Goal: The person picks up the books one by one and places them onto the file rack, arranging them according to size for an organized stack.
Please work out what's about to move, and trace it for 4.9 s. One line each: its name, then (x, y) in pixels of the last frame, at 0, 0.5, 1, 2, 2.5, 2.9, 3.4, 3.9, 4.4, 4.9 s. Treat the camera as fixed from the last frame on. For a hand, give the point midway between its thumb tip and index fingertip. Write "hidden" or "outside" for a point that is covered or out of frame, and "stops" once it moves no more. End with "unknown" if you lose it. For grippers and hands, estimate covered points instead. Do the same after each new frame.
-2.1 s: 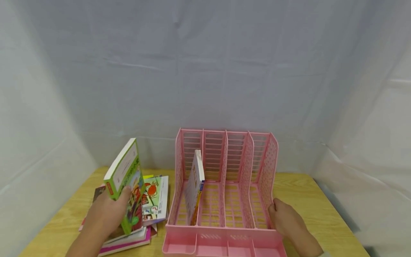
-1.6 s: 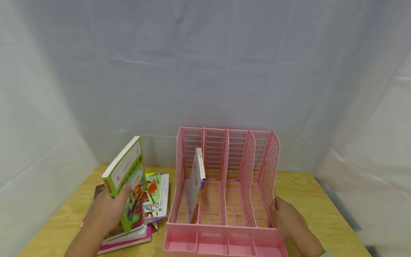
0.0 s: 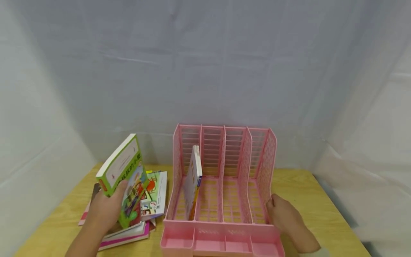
green paperback book: (125, 180) (110, 176) (175, 164) (195, 173) (195, 174) (193, 175) (193, 175) (192, 175) (192, 175) (190, 182)
left hand: (119, 175) (107, 177) (168, 168) (194, 179) (190, 181) (192, 181) (193, 182) (191, 183) (192, 179) (145, 181)

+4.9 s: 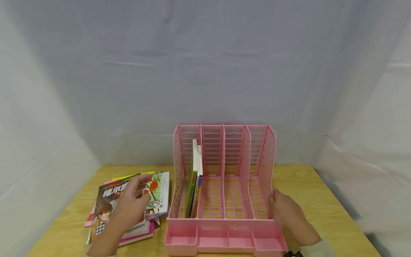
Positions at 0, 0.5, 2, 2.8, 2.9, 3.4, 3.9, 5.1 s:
dark brown detective comic book: (116, 206) (119, 207) hidden (124, 178) (125, 182) (137, 174) (136, 179) (139, 177)
left hand: (148, 181) (101, 207) unknown

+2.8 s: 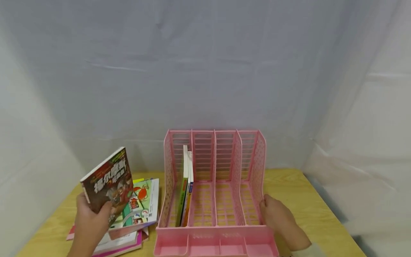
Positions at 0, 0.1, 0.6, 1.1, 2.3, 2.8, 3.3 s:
dark brown detective comic book: (110, 186) (111, 190) (125, 181) (124, 186) stops
left hand: (101, 190) (103, 189) (122, 185) (124, 188) stops

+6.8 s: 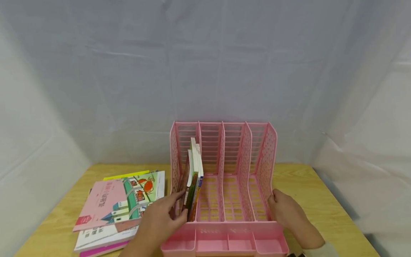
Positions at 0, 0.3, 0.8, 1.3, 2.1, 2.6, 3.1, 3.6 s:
left hand: (183, 199) (184, 196) (184, 192) (181, 204) (182, 204) (182, 206) (120, 196) (76, 217)
right hand: (262, 196) (262, 195) (262, 194) (263, 198) (260, 217) (252, 214) stops

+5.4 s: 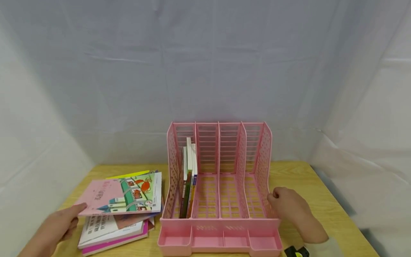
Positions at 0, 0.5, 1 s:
pink picture book with a crab: (119, 196) (112, 184) hidden
left hand: (85, 207) (79, 177) unknown

